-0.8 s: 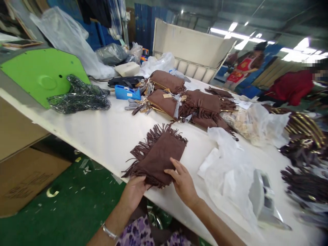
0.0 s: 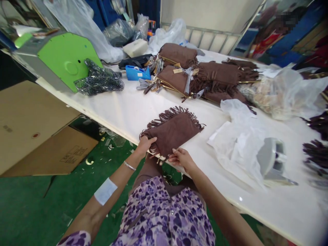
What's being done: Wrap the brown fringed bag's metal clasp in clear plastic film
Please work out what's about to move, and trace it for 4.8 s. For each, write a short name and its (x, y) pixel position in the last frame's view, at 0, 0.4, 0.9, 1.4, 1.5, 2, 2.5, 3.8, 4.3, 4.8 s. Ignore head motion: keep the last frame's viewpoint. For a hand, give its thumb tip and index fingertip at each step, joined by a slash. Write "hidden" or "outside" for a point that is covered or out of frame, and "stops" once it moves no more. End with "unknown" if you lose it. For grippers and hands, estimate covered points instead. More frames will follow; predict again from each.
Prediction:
brown fringed bag: (173, 133) (173, 130) (174, 126) (175, 126) (174, 126) (177, 126) (174, 121) stops
translucent white plastic bag: (240, 142) (240, 142) (240, 142) (240, 142) (240, 142) (240, 142) (240, 142) (255, 138) (244, 138) (248, 138)
left hand: (159, 136)/(157, 134) (160, 139)/(158, 138) (163, 138)/(164, 140) (162, 135)/(163, 147) (159, 137)/(161, 148) (162, 143)/(165, 134) (165, 137)/(169, 131) (235, 166)/(248, 162) (239, 163)/(244, 160) (254, 156)/(247, 156)
right hand: (172, 148)/(174, 153) (170, 145)/(172, 148) (171, 141)/(174, 146) (172, 138)/(177, 143) (172, 139)/(176, 143) (167, 148)/(173, 144) (207, 153)/(205, 154) unknown

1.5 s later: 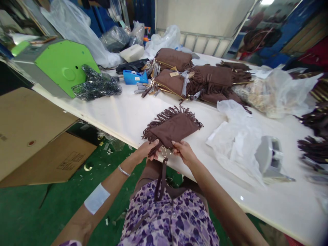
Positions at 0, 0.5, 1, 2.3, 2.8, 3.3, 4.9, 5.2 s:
small clear plastic film sleeve: hidden hidden hidden hidden hidden hidden (254, 149) (245, 158)
translucent white plastic bag: (239, 140) (239, 140) (239, 140) (248, 137) (237, 138) (240, 136) (244, 142) (244, 142)
left hand: (159, 140)/(161, 152) (162, 146)/(164, 137) (164, 140)/(168, 134) (235, 165)/(247, 161) (238, 163)/(243, 159) (251, 155)/(245, 155) (257, 146)/(252, 149) (248, 160)/(243, 162)
right hand: (171, 142)/(176, 145) (167, 151)/(172, 147) (206, 155)/(204, 155) unknown

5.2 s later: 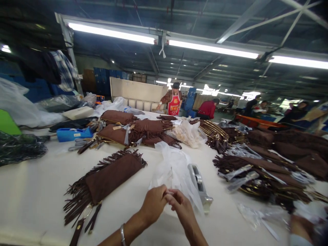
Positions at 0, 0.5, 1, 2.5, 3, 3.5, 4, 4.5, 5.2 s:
brown fringed bag: (110, 178) (110, 178) (110, 178) (110, 178) (97, 186) (93, 190) (94, 190) (95, 190) (98, 189)
small clear plastic film sleeve: (167, 194) (146, 206) (128, 220) outside outside outside outside outside outside
left hand: (169, 195)/(166, 199) (146, 219)/(142, 223) (120, 225)/(121, 241) outside outside outside outside outside outside
right hand: (169, 195)/(167, 192) (153, 198)/(154, 204) (140, 210)/(140, 212) (94, 213)/(100, 221) (72, 231)/(83, 228) (63, 245)/(75, 239) (62, 245)/(79, 238) (63, 245)/(79, 239) (69, 241)/(82, 238)

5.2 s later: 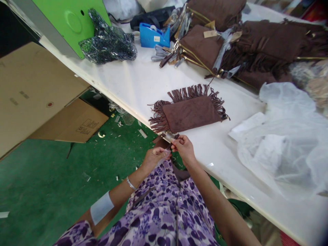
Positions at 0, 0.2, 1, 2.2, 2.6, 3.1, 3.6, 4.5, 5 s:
brown fringed bag: (189, 113) (188, 113) (188, 113) (189, 113) (189, 113) (190, 113) (190, 116) (189, 120) (190, 120)
left hand: (169, 153)/(168, 153) (169, 152)/(167, 153) (169, 152)/(167, 153) (169, 152)/(168, 153) (169, 152)/(167, 153) (170, 151)/(170, 152) (171, 152)/(170, 154) (171, 148)/(170, 148) (172, 147)/(171, 148)
right hand: (172, 139)/(176, 140) (173, 139)/(177, 140) (173, 139)/(178, 141) (173, 139)/(177, 140) (174, 140)/(177, 140) (173, 141)/(177, 142) (171, 146)/(174, 149) (176, 150)/(174, 150) (174, 150)/(172, 152)

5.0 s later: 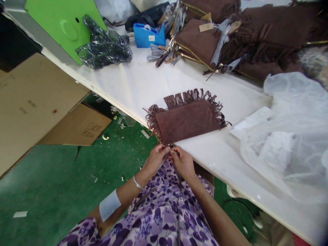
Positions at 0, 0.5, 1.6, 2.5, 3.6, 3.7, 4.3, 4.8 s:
small clear plastic film sleeve: (166, 154) (167, 157) (157, 153) (160, 156) (158, 158) (159, 157) stops
left hand: (170, 148)/(170, 150) (166, 148)/(169, 151) (160, 151)/(162, 155) (162, 147)/(164, 153) (162, 146)/(165, 150) (163, 146)/(165, 150) (162, 147)/(164, 150) (164, 149)/(164, 150)
right hand: (173, 151)/(170, 153) (175, 152)/(172, 152) (170, 140)/(165, 132) (171, 152)/(167, 149) (169, 150)/(166, 147) (168, 149)/(166, 149) (167, 147)/(167, 147) (166, 149)/(164, 153)

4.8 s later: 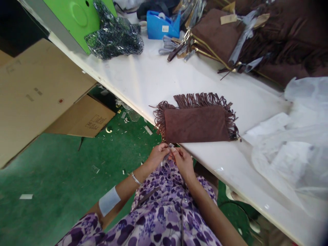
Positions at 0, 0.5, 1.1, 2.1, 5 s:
right hand: (174, 149)/(172, 153) (176, 150)/(175, 150) (174, 151)/(171, 152) (172, 150)/(172, 148) outside

